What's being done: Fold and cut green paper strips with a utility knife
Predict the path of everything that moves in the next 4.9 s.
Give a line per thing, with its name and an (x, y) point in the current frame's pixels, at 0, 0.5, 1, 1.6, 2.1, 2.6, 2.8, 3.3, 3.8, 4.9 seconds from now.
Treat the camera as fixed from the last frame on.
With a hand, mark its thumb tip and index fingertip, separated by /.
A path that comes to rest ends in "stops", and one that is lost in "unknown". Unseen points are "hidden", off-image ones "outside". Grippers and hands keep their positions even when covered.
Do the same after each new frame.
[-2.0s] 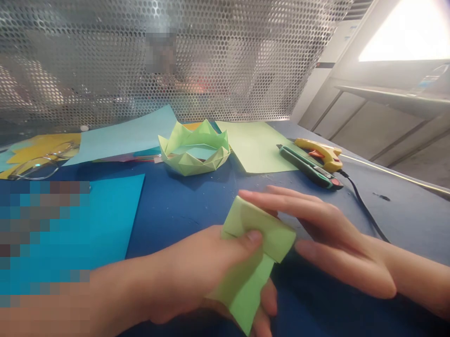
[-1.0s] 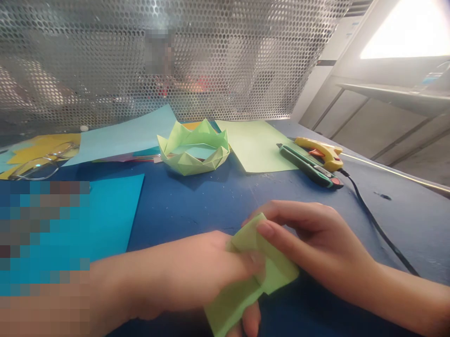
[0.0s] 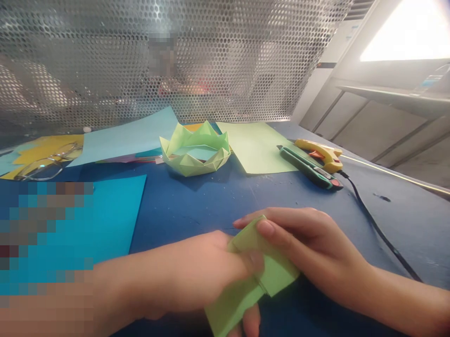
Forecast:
folded light green paper: (253, 275) (248, 270) (243, 279) (236, 264) (233, 261) (224, 230) (225, 233) (226, 233) (227, 232) (230, 237)
green and black utility knife: (309, 168) (309, 168) (309, 168) (304, 160) (295, 149) (285, 157) (283, 156) (281, 153) (281, 150) (302, 147)
left hand: (266, 245)/(257, 313) (263, 239)/(263, 298) (280, 237)/(302, 274) (271, 225)/(287, 237) (279, 230)/(281, 235) (248, 194)/(255, 195) (253, 195)/(257, 199) (258, 195)/(260, 200) (260, 196)/(261, 199) (266, 200)/(268, 202)
right hand: (248, 224)/(233, 229) (253, 218)/(224, 221) (249, 226)/(220, 219) (295, 167)/(300, 158) (285, 162)/(292, 143) (283, 157)/(266, 154) (281, 158)/(267, 154) (279, 151)/(272, 159) (277, 160)/(268, 158) (303, 131)/(292, 144)

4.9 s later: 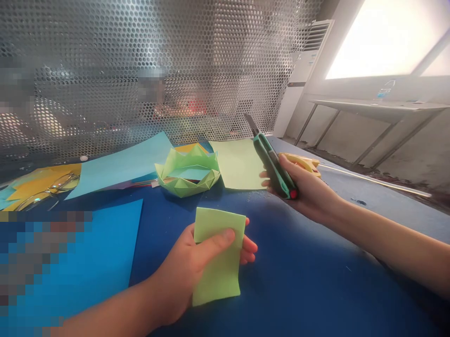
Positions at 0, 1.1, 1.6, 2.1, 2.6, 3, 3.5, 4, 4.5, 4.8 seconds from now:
folded light green paper: (218, 256) (208, 246) (203, 239) (205, 244) (218, 252) (215, 242) (220, 241) (238, 275) (235, 282) (234, 259)
green and black utility knife: (274, 168) (281, 171) (281, 187) (281, 188) (277, 191) (273, 195) (275, 198) (275, 222) (273, 229) (273, 224)
left hand: (243, 221)/(247, 221) (208, 199)/(227, 196) (192, 201)/(221, 209) (197, 201)/(230, 217) (230, 220)/(242, 234) (234, 210)/(236, 213) (232, 215)/(249, 232) (228, 252)/(261, 240) (226, 257)/(262, 249) (222, 247)/(244, 250)
right hand: (274, 154)/(267, 165) (270, 158)/(264, 163) (281, 195)/(262, 175) (282, 193)/(264, 173) (270, 200)/(262, 179) (260, 204)/(264, 186) (263, 206)/(271, 194) (263, 215)/(254, 213) (273, 255)/(250, 221) (266, 238)/(254, 218)

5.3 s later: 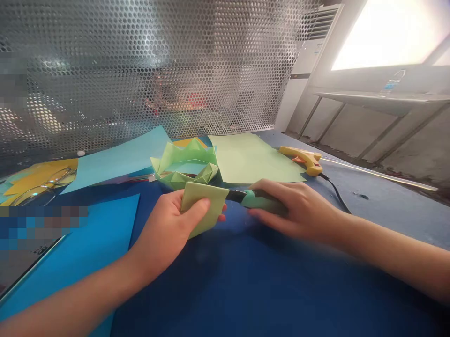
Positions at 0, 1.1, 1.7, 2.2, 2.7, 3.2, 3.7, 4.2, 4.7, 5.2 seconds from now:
folded light green paper: (202, 208) (204, 216) (204, 218) (204, 220) (196, 228) (196, 230) (196, 231) (191, 227) (195, 236) (200, 219)
green and black utility knife: (264, 202) (261, 209) (261, 209) (263, 207) (265, 203) (267, 202) (268, 201) (257, 190) (248, 199) (251, 198)
left hand: (217, 195)/(223, 199) (224, 200)/(224, 211) (222, 204)/(221, 214) (223, 205)/(222, 214) (220, 198)/(216, 212) (216, 200)/(215, 215) (215, 202)/(213, 218) (208, 198)/(209, 205) (208, 203)/(212, 211) (217, 201)/(218, 210)
right hand: (248, 209)/(251, 199) (244, 213)/(257, 207) (245, 215)/(260, 206) (245, 213)/(263, 207) (249, 209)/(264, 202) (251, 208)/(267, 201) (253, 207)/(265, 198) (256, 193)/(250, 183) (252, 193)/(238, 188) (249, 200)/(234, 182)

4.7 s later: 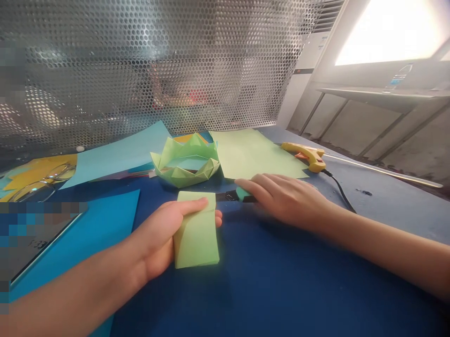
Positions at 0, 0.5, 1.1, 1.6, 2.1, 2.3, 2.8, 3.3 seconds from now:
folded light green paper: (197, 230) (203, 214) (216, 256) (211, 246) (211, 250) (210, 250) (207, 249) (207, 256)
green and black utility knife: (252, 194) (254, 193) (260, 232) (253, 226) (252, 230) (252, 232) (257, 242) (264, 248)
left hand: (211, 198)/(214, 206) (221, 195)/(222, 204) (203, 253)/(247, 243) (204, 235)/(240, 224) (207, 240)/(228, 229) (206, 242)/(226, 228) (205, 242)/(225, 229) (207, 251)/(224, 237)
right hand: (256, 188)/(241, 183) (253, 194)/(238, 176) (255, 256)/(243, 229) (245, 235)/(243, 231) (245, 233)/(245, 235) (244, 237)/(250, 239) (241, 248)/(253, 250) (250, 256)/(261, 258)

